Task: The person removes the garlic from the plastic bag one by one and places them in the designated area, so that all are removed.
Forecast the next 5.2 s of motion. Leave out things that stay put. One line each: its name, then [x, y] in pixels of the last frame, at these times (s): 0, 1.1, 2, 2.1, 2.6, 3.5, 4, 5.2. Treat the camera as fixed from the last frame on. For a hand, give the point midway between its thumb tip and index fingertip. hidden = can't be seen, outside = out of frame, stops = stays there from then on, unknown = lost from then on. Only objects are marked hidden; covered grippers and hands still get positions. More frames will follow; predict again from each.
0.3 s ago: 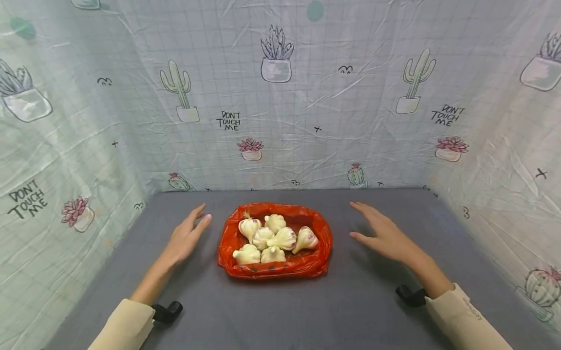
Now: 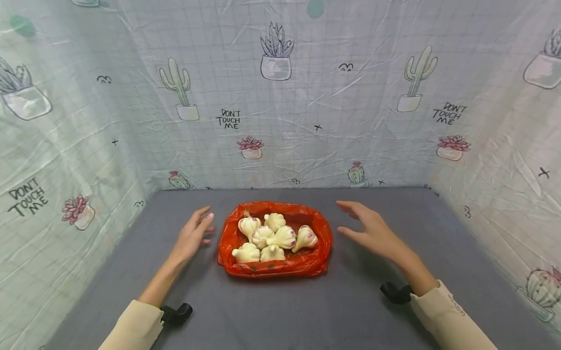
white garlic bulb: [306, 237] [306, 237] [306, 237] [306, 237] [305, 238] [306, 235] [307, 232] [327, 213]
left hand: [209, 210] [228, 220] [229, 228] stops
right hand: [336, 218] [300, 232] [298, 229] [298, 232] [297, 236] [301, 238] [300, 236] [322, 212]

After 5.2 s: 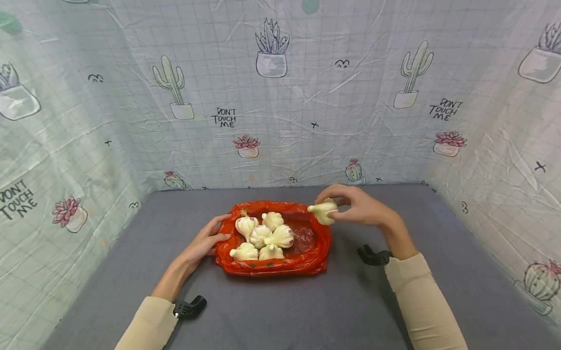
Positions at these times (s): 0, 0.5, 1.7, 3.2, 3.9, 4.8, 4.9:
white garlic bulb: [325, 211] [335, 203] [349, 193] [347, 204] stops
right hand: [321, 210] [331, 202] [349, 188] [347, 198] [347, 202] stops

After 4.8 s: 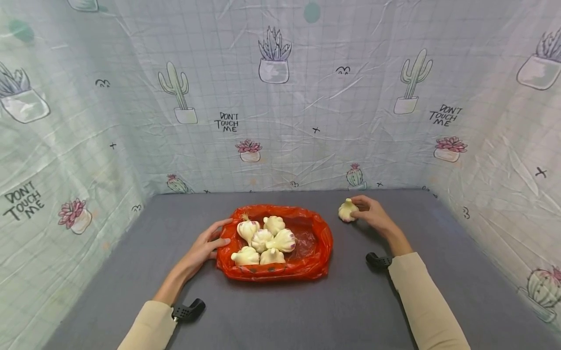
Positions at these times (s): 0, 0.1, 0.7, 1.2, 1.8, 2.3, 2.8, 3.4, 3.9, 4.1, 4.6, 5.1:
right hand: [348, 208] [348, 207] [347, 206] [351, 203] [349, 192] [338, 187] [325, 192] [302, 207] [285, 223] [282, 226] [276, 237] [276, 244]

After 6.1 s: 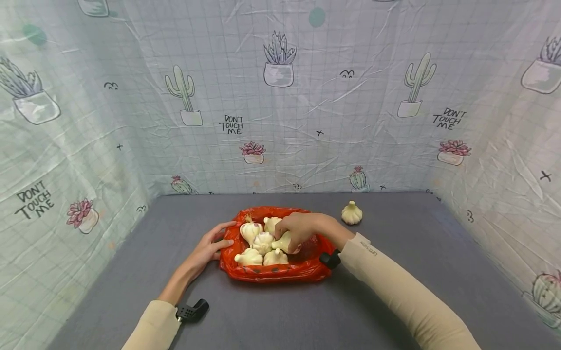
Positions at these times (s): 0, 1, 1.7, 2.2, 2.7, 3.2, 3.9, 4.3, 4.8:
white garlic bulb: [288, 243] [294, 231] [311, 221] [324, 217] [333, 215] [338, 214] [353, 207] [363, 203] [372, 202]
right hand: [282, 248] [288, 235] [303, 225] [316, 220] [324, 217] [330, 215] [347, 206] [357, 202] [367, 198]

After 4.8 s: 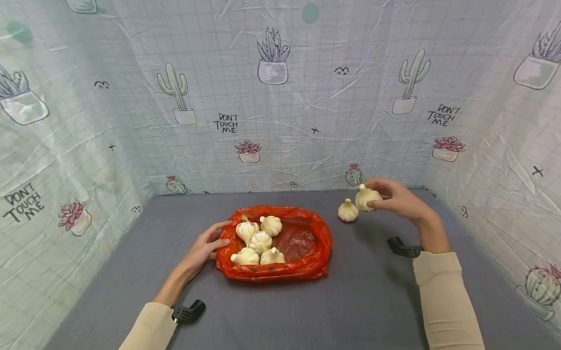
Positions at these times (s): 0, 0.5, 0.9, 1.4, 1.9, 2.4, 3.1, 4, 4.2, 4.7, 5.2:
white garlic bulb: [368, 199] [375, 199] [379, 204] [380, 205] [379, 206] [379, 205] [378, 207] [377, 211] stops
right hand: [363, 195] [371, 196] [375, 199] [377, 200] [374, 201] [375, 199] [375, 202] [372, 206] stops

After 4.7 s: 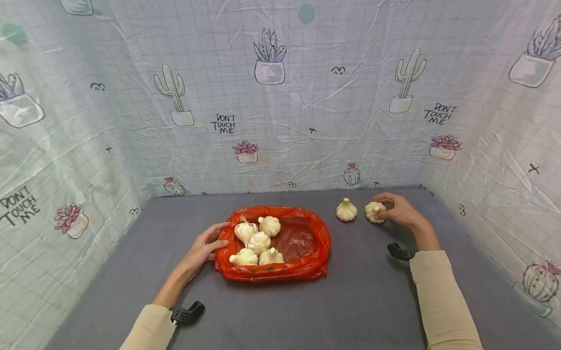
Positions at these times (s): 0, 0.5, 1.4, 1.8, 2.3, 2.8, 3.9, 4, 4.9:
right hand: [372, 208] [372, 208] [373, 205] [374, 200] [372, 191] [361, 188] [318, 199] [313, 200] [276, 212]

